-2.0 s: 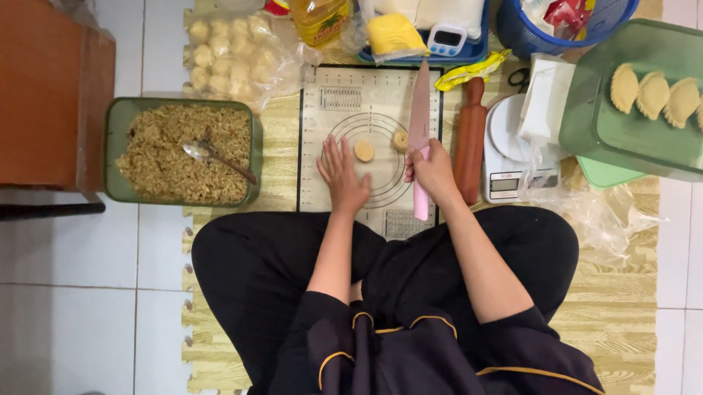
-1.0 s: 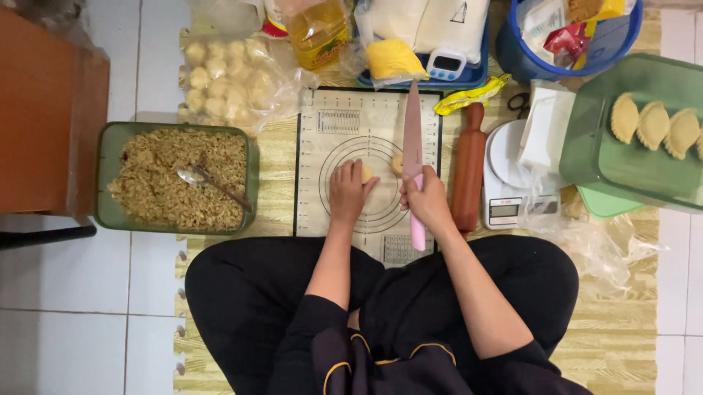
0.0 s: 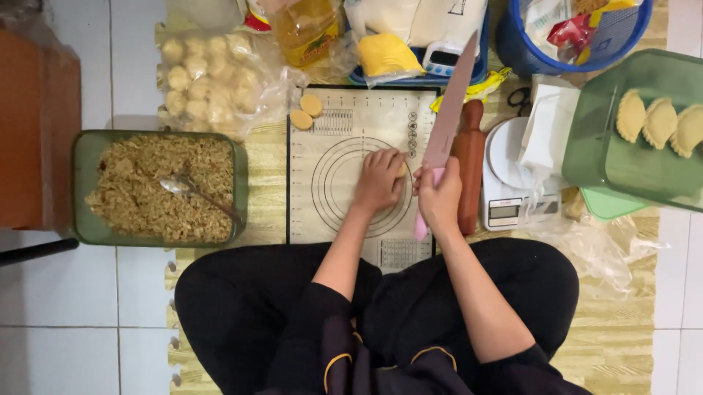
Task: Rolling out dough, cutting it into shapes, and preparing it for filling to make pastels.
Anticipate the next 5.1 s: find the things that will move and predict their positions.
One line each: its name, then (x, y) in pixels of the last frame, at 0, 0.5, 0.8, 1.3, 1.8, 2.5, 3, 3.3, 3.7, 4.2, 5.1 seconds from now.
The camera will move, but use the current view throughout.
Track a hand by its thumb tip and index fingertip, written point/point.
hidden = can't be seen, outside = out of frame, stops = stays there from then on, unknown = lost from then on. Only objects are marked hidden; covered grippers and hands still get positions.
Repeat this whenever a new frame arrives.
pink kitchen knife: (444, 134) (393, 158) (396, 160) (388, 165) (378, 176) (363, 194) (350, 193) (351, 197) stops
thick dough piece: (400, 169) (362, 182) (338, 190) (346, 191) (350, 191) (341, 191) (341, 190) (342, 190) (342, 189) stops
left hand: (403, 181)/(405, 155) (340, 176)/(315, 176) (338, 215)/(314, 184) (355, 201)/(344, 169) (357, 197)/(346, 170) (345, 201)/(335, 185) (346, 202)/(334, 190) (347, 202)/(335, 191) (348, 202)/(335, 191) (348, 202)/(336, 191) (334, 173)/(314, 180)
right hand: (429, 166)/(432, 165) (404, 187)/(408, 178) (404, 187)/(410, 179) (403, 194)/(407, 182) (393, 198)/(397, 193) (381, 210)/(379, 203) (369, 211)/(371, 211) stops

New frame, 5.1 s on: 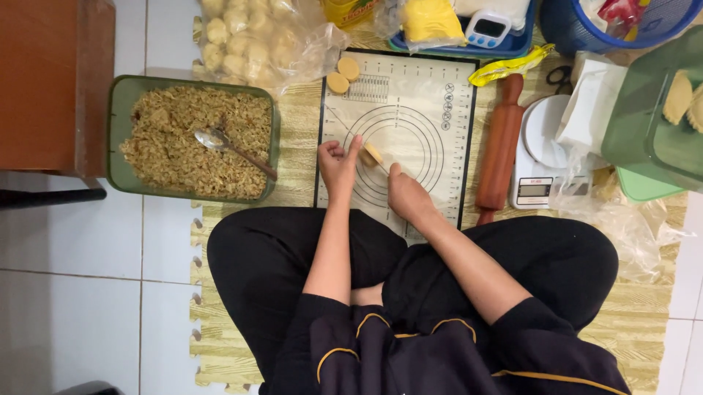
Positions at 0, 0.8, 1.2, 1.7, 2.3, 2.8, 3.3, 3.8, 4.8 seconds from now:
pink kitchen knife: (379, 163) (379, 161) (379, 162) (378, 158) (371, 174) (433, 150) (442, 146) stops
round dough slice: (366, 159) (366, 156) (366, 155) (367, 154) (360, 184) (359, 224) (375, 219) (381, 221) hidden
left hand: (360, 137)/(338, 144) (359, 134)/(338, 141) (360, 133)/(336, 137) (360, 132)/(336, 136) (368, 177)/(362, 170) (364, 210)/(357, 190) (383, 204)/(369, 190) (384, 204)/(376, 193) (346, 108)/(342, 88)
right hand: (393, 183)/(395, 179) (397, 183)/(396, 174) (396, 183)/(395, 175) (396, 182)/(394, 175) (391, 204)/(396, 200) (438, 187)/(443, 174) (389, 243)/(375, 194) (379, 232)/(378, 185) (387, 171)/(394, 134)

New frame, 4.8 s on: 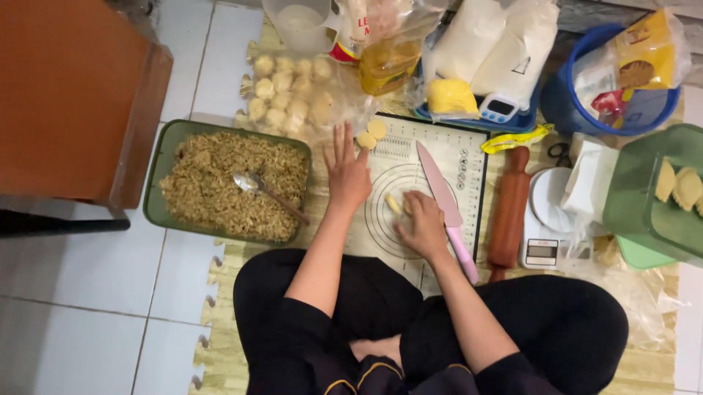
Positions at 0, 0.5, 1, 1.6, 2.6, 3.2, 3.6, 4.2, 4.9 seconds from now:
round dough slice: (377, 129) (377, 129) (377, 129) (377, 129) (377, 129) (377, 129) (381, 136) (382, 150) hidden
thick dough piece: (393, 204) (387, 212) (387, 217) (389, 213) hidden hidden hidden hidden (412, 192)
round dough slice: hidden hidden (414, 197) hidden (378, 117) (377, 150) (377, 171) hidden hidden
left hand: (366, 169)/(364, 151) (349, 186)/(344, 186) (359, 174)/(347, 175) (360, 164)/(357, 161) (379, 176)/(367, 184) (364, 174)/(351, 143) (353, 143)/(342, 123) (343, 148)/(334, 119) (355, 152)/(351, 123)
right hand: (396, 228)/(404, 195) (395, 234)/(390, 200) (387, 230)/(386, 203) (387, 223)/(392, 201) (400, 125)/(382, 113) (371, 165)/(386, 125) (380, 140)/(392, 124) (372, 155)/(383, 144) (353, 136)/(354, 129)

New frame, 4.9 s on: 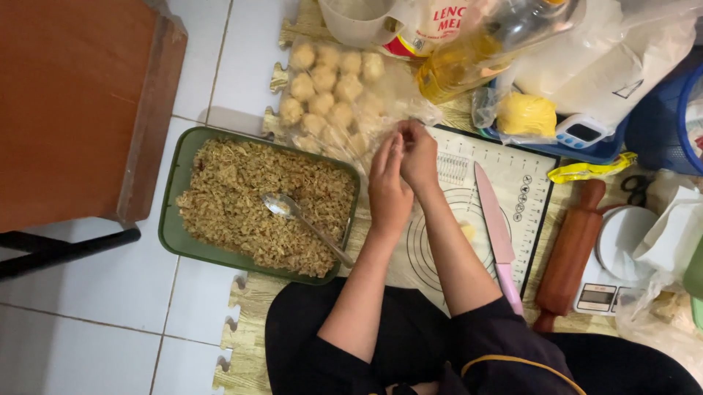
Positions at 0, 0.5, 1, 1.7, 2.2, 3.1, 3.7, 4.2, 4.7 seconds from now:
left hand: (399, 169)/(401, 136) (400, 190)/(384, 140) (397, 181)/(385, 143) (399, 166)/(412, 144) (397, 169)/(409, 140) (401, 164)/(412, 138) (403, 164)/(415, 138) (406, 195)/(395, 156) (399, 172)/(393, 142)
right hand: (393, 139)/(395, 130) (381, 114)/(380, 95) (422, 148)/(412, 146) (405, 113)/(408, 98) (363, 156)/(369, 137) (397, 144)/(400, 128) (383, 100)/(390, 92) (435, 151)/(433, 143) (419, 208)/(431, 193)

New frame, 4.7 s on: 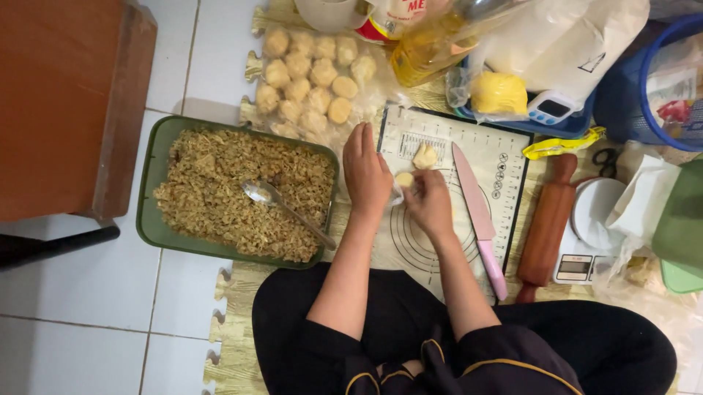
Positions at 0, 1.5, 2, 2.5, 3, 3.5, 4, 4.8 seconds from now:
round dough slice: (404, 180) (322, 106) stops
flattened dough piece: (425, 156) (435, 205) (423, 254) (423, 254) (418, 252) (399, 239) (407, 238) (411, 248)
small dough scrap: hidden hidden hidden hidden hidden (470, 223) (446, 224) (436, 227)
clear plastic bag of dough balls: (319, 88) (303, 64) stops
left hand: (379, 155)/(370, 125) (428, 216)/(428, 190) (428, 262)/(429, 251) (435, 264)/(429, 251) (425, 256)/(421, 247) (408, 244)/(398, 230) (410, 240)/(407, 228) (421, 249)/(417, 238)
right hand: (402, 191)/(413, 175) (448, 221)/(449, 200) (438, 263)/(436, 258) (439, 262)/(437, 258) (440, 250)/(437, 249) (480, 231)/(475, 223) (451, 234)/(451, 224) (437, 237)/(438, 228)

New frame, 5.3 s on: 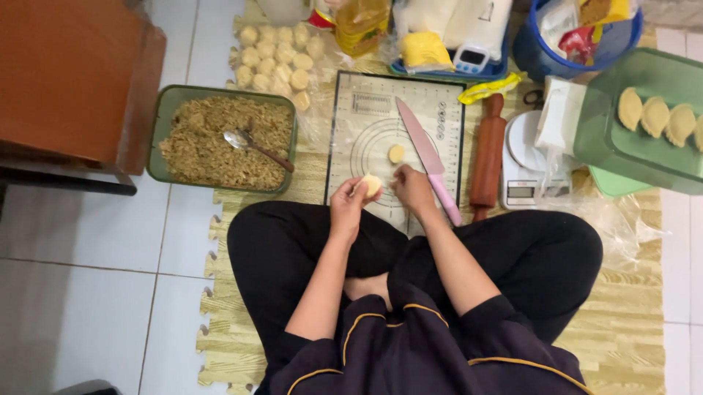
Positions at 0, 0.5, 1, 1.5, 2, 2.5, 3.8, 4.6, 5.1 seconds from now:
pink kitchen knife: (428, 159) (428, 159) (428, 159) (428, 159) (428, 159) (428, 159) (423, 152) (443, 146) (443, 146)
wooden rolling pin: (487, 159) (487, 159) (487, 159) (487, 159) (487, 159) (487, 159) (487, 159) (487, 159) (464, 144)
thick dough piece: (395, 154) (395, 154) (395, 154) (395, 154) (391, 152) (387, 150) (386, 145) (343, 114) (343, 114)
flattened dough piece: (370, 184) (385, 159) (339, 94) (311, 61) stops
small dough scrap: (394, 183) hidden hidden hidden (380, 152) (380, 152) (380, 152) (380, 152) (381, 144)
clear plastic bag of dough balls: (280, 64) (280, 64) (275, 64) (284, 75) (286, 78) (278, 66) stops
left hand: (365, 184)/(366, 178) (378, 166)/(372, 135) (351, 138)/(328, 116) (346, 153)/(346, 131) (351, 143)/(346, 139) (351, 135)/(353, 129) (396, 152)/(384, 131) (379, 168)/(391, 146) (380, 161)/(379, 155)
right hand: (394, 185)/(395, 177) (389, 155)/(390, 150) (342, 95)/(349, 92) (325, 71)/(324, 65) (327, 109)/(331, 109) (386, 159)/(388, 143) (422, 172)/(435, 164) (461, 151)/(487, 141) (447, 153)/(469, 150)

